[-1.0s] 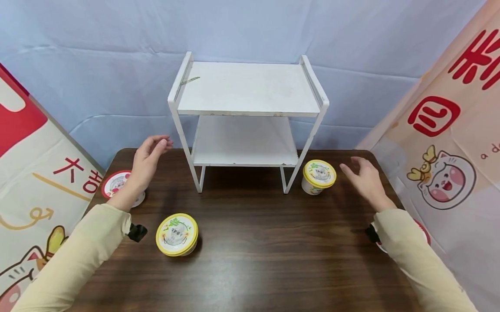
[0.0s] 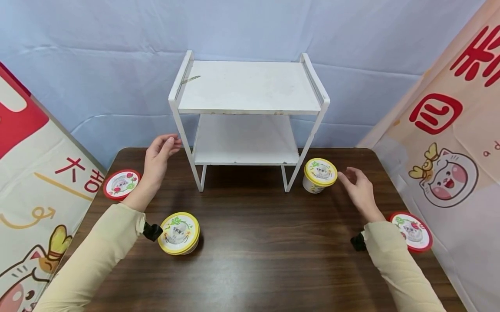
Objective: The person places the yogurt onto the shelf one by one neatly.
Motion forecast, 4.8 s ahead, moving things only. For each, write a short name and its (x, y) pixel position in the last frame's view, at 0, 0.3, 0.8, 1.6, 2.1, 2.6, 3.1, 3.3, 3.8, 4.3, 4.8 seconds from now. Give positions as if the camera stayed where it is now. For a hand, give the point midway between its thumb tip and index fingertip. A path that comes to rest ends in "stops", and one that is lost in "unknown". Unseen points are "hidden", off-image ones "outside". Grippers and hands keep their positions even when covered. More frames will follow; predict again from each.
right hand: (349, 170) (348, 172) (344, 176) (338, 178) (334, 179) (329, 181) stops

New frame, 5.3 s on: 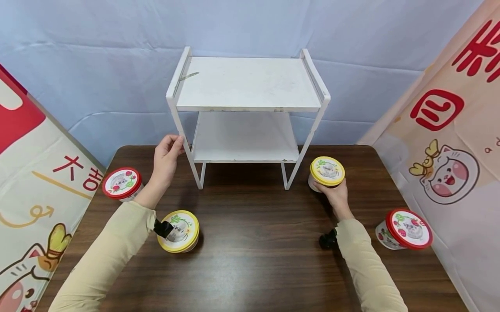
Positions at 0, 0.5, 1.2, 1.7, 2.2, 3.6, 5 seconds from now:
yogurt cup with yellow lid: (326, 174) (329, 175) (332, 178) (333, 180) (331, 182) (321, 187) (302, 188)
right hand: (332, 177) (335, 177) (338, 179) (338, 181) (336, 184) (326, 189) (308, 193)

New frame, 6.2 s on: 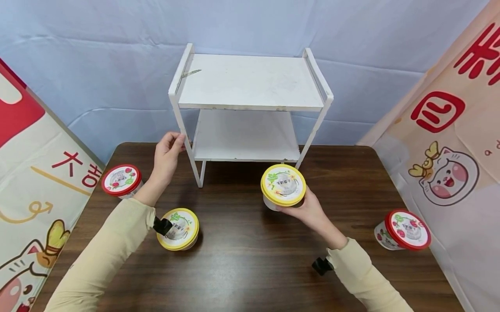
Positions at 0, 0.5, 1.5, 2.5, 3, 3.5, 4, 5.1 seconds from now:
yogurt cup with yellow lid: (282, 188) (275, 189) (265, 186) (252, 180) (246, 175) (241, 171) (235, 166) (228, 151)
right hand: (290, 192) (283, 192) (273, 189) (260, 183) (254, 178) (249, 174) (243, 169) (237, 154)

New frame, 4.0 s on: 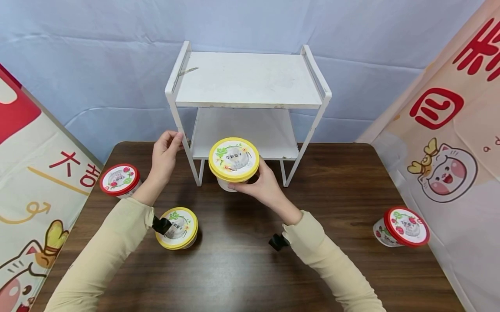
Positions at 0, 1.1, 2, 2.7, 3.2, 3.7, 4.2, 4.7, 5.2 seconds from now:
yogurt cup with yellow lid: (234, 165) (227, 150) (223, 141) (218, 133) (215, 130) (214, 128) stops
right hand: (241, 168) (235, 153) (232, 144) (227, 136) (223, 132) (221, 129) stops

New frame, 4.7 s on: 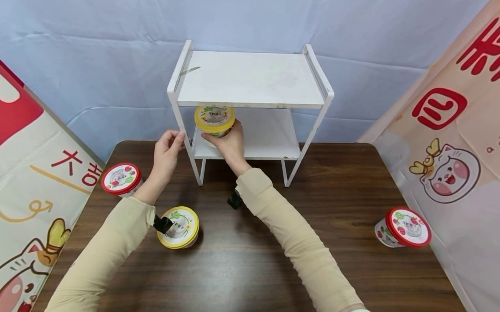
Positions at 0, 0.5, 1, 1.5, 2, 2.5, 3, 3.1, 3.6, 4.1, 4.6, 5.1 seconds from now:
right hand: (222, 125) (221, 125) (222, 127) (228, 130) (233, 136) (237, 144) (238, 156) (238, 159) (240, 172) (247, 183) (254, 189) (266, 193)

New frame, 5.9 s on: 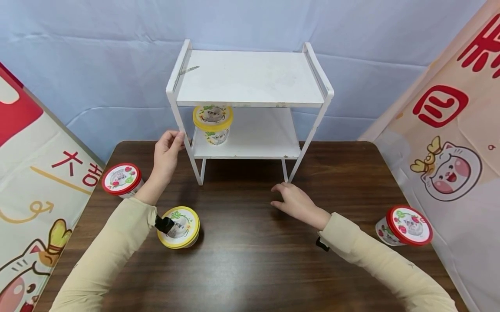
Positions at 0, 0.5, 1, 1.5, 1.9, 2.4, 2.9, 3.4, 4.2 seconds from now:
right hand: (277, 197) (285, 196) (294, 194) (305, 193) (314, 190) (323, 189) (334, 186) (348, 183) (377, 184)

